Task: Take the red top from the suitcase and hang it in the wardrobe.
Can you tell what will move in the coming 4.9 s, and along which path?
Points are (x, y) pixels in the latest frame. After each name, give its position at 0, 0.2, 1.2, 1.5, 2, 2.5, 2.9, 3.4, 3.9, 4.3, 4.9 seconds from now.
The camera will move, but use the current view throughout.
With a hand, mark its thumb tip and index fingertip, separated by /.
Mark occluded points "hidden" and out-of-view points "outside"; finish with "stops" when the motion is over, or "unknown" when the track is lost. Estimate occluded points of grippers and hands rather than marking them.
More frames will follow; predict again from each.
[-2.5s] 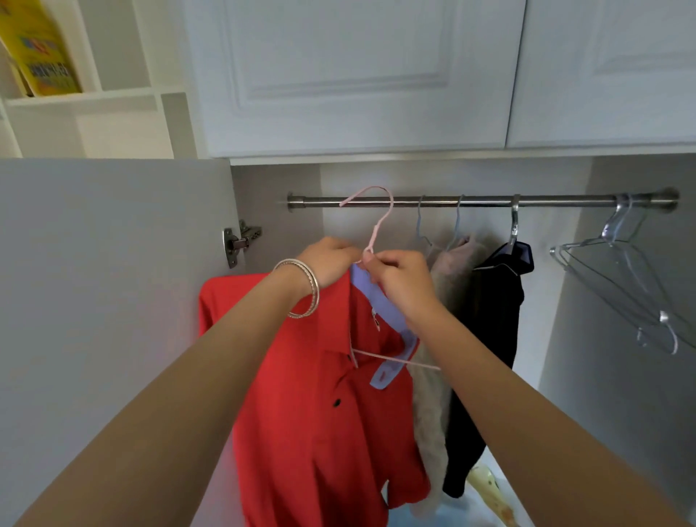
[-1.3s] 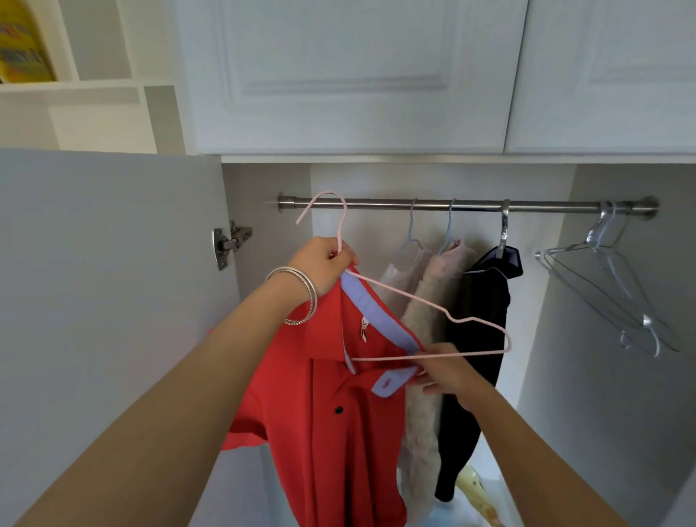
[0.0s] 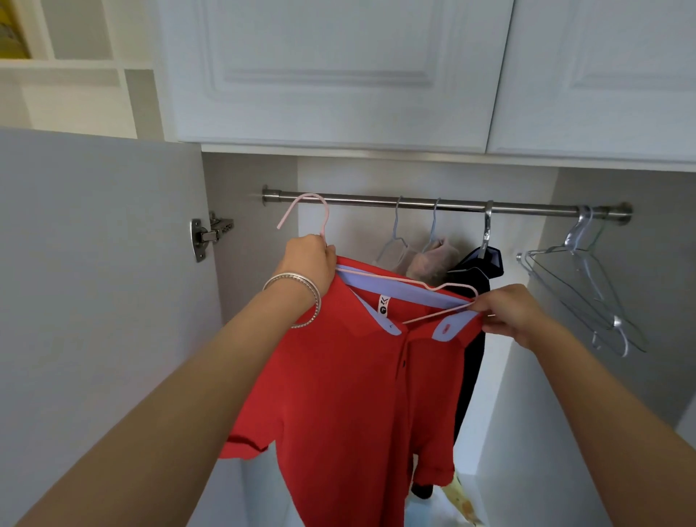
red polo shirt: (359, 397) (359, 400) (339, 408) (351, 411) (373, 408) (398, 414) (373, 424) (301, 407) (290, 335) (307, 320) (311, 327)
pink clothes hanger: (324, 248) (330, 247) (355, 249) (344, 245) (406, 236) (427, 242) (383, 259) (300, 261) (305, 215) (324, 213) (328, 224)
left hand: (327, 239)/(320, 260) (336, 237)/(326, 263) (357, 242)/(346, 257) (350, 236)/(345, 258) (303, 307)/(299, 293) (305, 274)/(290, 294) (306, 298)/(314, 290) (311, 297)/(306, 312) (304, 264)/(298, 259) (311, 264)/(312, 259) (290, 291)/(297, 287)
right hand: (473, 309)/(470, 305) (484, 305)/(482, 299) (412, 278)/(411, 277) (388, 291)/(388, 292) (448, 274)/(462, 295) (466, 284)/(494, 307) (413, 297)/(426, 313) (308, 309)/(293, 299) (298, 252)/(295, 243) (314, 246)/(312, 240) (313, 260)/(312, 260)

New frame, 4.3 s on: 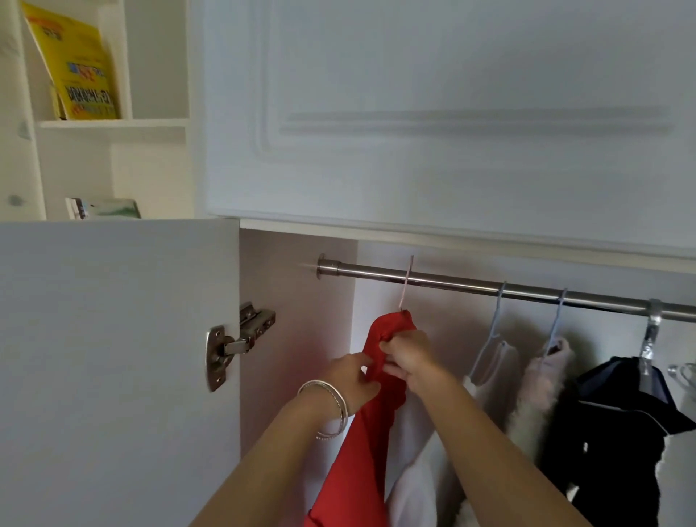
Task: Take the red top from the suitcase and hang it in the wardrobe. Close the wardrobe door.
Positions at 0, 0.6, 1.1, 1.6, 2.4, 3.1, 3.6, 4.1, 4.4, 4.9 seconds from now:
red polo shirt: (361, 451) (367, 470) (325, 517) (325, 517) (325, 517) hidden hidden hidden hidden hidden
pink clothes hanger: (401, 308) (408, 329) (241, 509) (241, 509) (241, 509) hidden hidden hidden hidden hidden
white wardrobe door: (114, 386) (114, 386) (114, 386) outside outside outside outside (372, 522) (372, 522) outside
left hand: (376, 380)/(377, 367) (345, 426)/(353, 413) outside unknown
right hand: (380, 346)/(377, 336) (381, 377)/(378, 371) outside unknown

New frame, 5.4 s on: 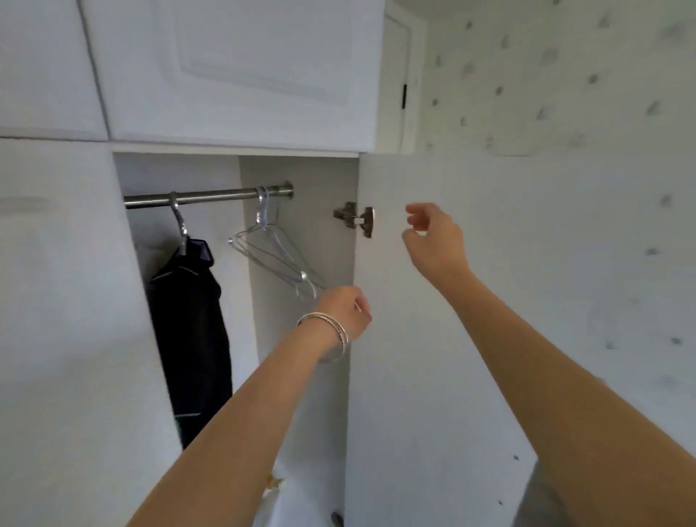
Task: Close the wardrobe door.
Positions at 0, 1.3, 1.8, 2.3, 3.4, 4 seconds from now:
white wardrobe door: (478, 348) (456, 363) (331, 372) (288, 358) (271, 347) (309, 396)
left hand: (361, 310)/(368, 315) (524, 384)/(491, 367) (286, 371)/(277, 375) (193, 342)/(200, 368) (218, 349)/(223, 319) (486, 467)/(489, 453)
right hand: (411, 231)/(409, 208) (546, 372)/(479, 347) (305, 352)/(314, 341) (219, 323)/(241, 320) (229, 350)/(217, 311) (504, 479)/(487, 458)

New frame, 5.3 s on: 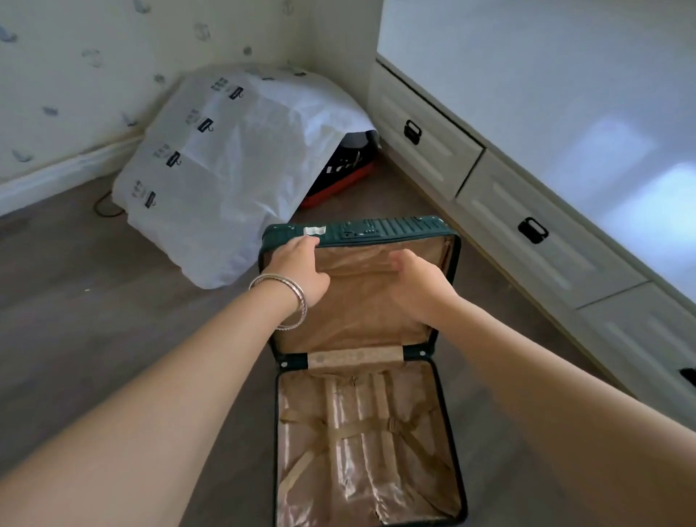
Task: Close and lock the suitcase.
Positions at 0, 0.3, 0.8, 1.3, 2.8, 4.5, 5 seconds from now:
dark green suitcase: (361, 359) (357, 349) (351, 348) (352, 397) outside (356, 473) (355, 481)
left hand: (319, 271)/(316, 233) (313, 266)/(315, 227) (301, 276)/(307, 252) (282, 347)/(277, 335) (294, 517)/(281, 511) unknown
right hand: (401, 283)/(393, 248) (381, 265)/(378, 232) (384, 270)/(375, 239) (368, 336)/(371, 299) outside (266, 441)/(271, 419) (269, 439)/(275, 432)

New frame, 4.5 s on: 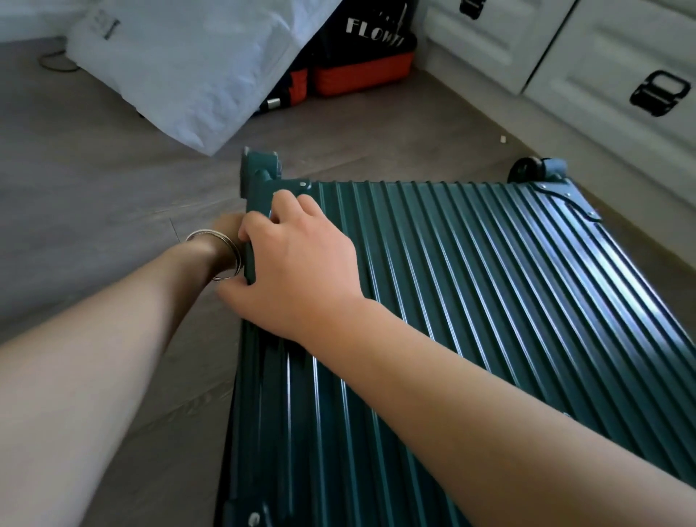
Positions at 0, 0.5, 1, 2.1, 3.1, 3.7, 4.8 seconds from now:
dark green suitcase: (446, 348) (445, 358) (440, 350) (448, 338) (423, 367) outside (333, 394)
right hand: (225, 269)/(242, 236) (231, 269)/(248, 254) (228, 259)/(240, 249) outside/(98, 424) (599, 351)/(644, 317) (632, 491)/outside (524, 344)/(501, 312)

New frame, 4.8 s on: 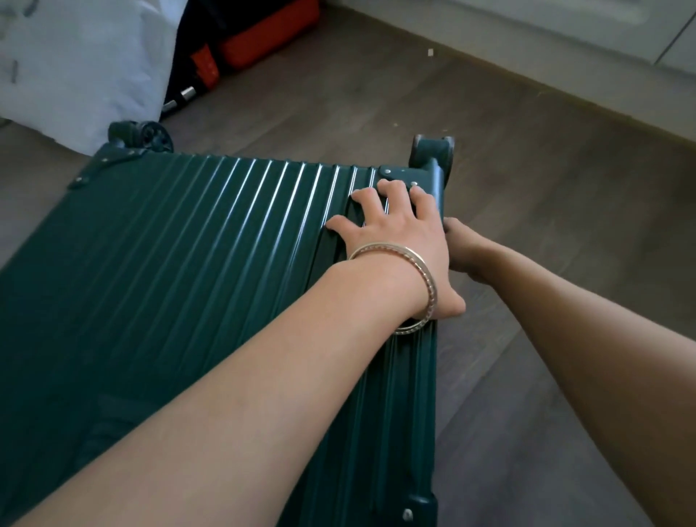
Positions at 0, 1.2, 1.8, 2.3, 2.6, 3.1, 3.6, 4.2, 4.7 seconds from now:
dark green suitcase: (217, 331) (200, 334) (173, 362) (240, 319) (280, 285) (264, 296) (297, 275) (296, 270) (281, 276)
left hand: (444, 296)/(416, 179) (433, 319)/(413, 210) outside/(467, 383) (527, 414)/(552, 308) (563, 349)/(561, 260) (544, 359)/(547, 271) (174, 317)/(85, 273) (60, 358)/(74, 380) (104, 462)/(104, 452)
right hand: (427, 249)/(408, 226) (443, 274)/(434, 267) (431, 513)/(415, 523) (534, 367)/(548, 383) (534, 378)/(540, 381) (495, 418)/(508, 431) (341, 451)/(351, 439) (330, 474)/(329, 480) (480, 403)/(481, 344)

